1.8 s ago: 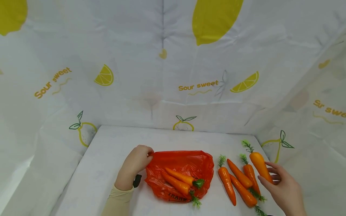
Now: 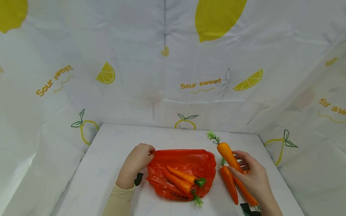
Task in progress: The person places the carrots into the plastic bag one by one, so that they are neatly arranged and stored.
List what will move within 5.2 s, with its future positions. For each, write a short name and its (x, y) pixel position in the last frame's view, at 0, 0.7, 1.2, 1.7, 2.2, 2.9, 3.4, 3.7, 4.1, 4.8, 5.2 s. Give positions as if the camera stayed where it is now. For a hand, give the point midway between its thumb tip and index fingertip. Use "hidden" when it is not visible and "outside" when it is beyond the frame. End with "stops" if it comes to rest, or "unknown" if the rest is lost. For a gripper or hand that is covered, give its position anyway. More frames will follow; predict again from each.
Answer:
light orange toy carrot: (229, 157) (222, 156) (212, 156) (207, 158) (201, 159) (193, 162) (191, 164) (188, 166) (186, 169) (186, 170) (186, 167)
right hand: (235, 161) (228, 160) (218, 160) (212, 161) (207, 162) (198, 166) (196, 168) (194, 170) (192, 174) (192, 175) (194, 172)

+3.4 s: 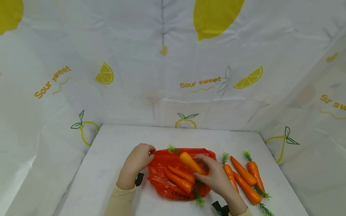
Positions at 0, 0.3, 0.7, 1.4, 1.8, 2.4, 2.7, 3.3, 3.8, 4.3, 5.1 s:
light orange toy carrot: (191, 163) (189, 166) (187, 169) (187, 170) (187, 166) stops
right hand: (197, 167) (195, 170) (193, 173) (193, 175) (195, 171) (201, 169) (207, 166) (228, 164) (246, 170) (257, 174) (262, 178)

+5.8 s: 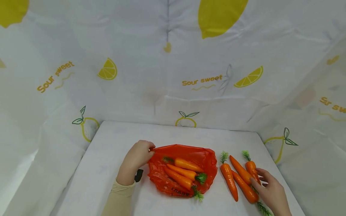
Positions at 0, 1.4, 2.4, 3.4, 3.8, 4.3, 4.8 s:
orange toy carrot: (253, 172) (253, 171) (257, 171) (251, 163) (246, 162) (237, 161) (223, 158)
right hand: (257, 175) (257, 176) (260, 180) (255, 171) (250, 171) (242, 170) (230, 167)

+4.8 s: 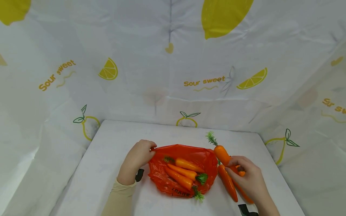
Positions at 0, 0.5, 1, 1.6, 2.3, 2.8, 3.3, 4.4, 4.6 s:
orange toy carrot: (225, 158) (215, 158) (207, 158) (198, 158) (190, 162) (187, 165) (186, 170) stops
right hand: (231, 168) (221, 162) (213, 162) (204, 163) (197, 166) (194, 169) (191, 173) stops

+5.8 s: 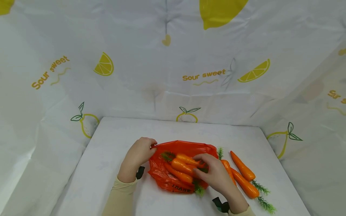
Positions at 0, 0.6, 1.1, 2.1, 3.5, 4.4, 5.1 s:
right hand: (197, 165) (203, 164) (210, 164) (214, 165) (216, 170) (222, 172) (232, 176)

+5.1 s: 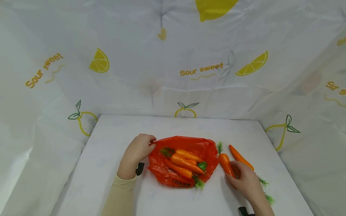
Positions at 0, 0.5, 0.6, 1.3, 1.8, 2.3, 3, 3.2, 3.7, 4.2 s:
orange toy carrot: (228, 167) (226, 166) (226, 166) (231, 165) (237, 160) (238, 157) (228, 155) (224, 154) (207, 153) (192, 154)
right hand: (231, 170) (229, 169) (229, 169) (236, 169) (244, 165) (244, 161) (234, 157) (229, 157) (213, 154) (199, 157)

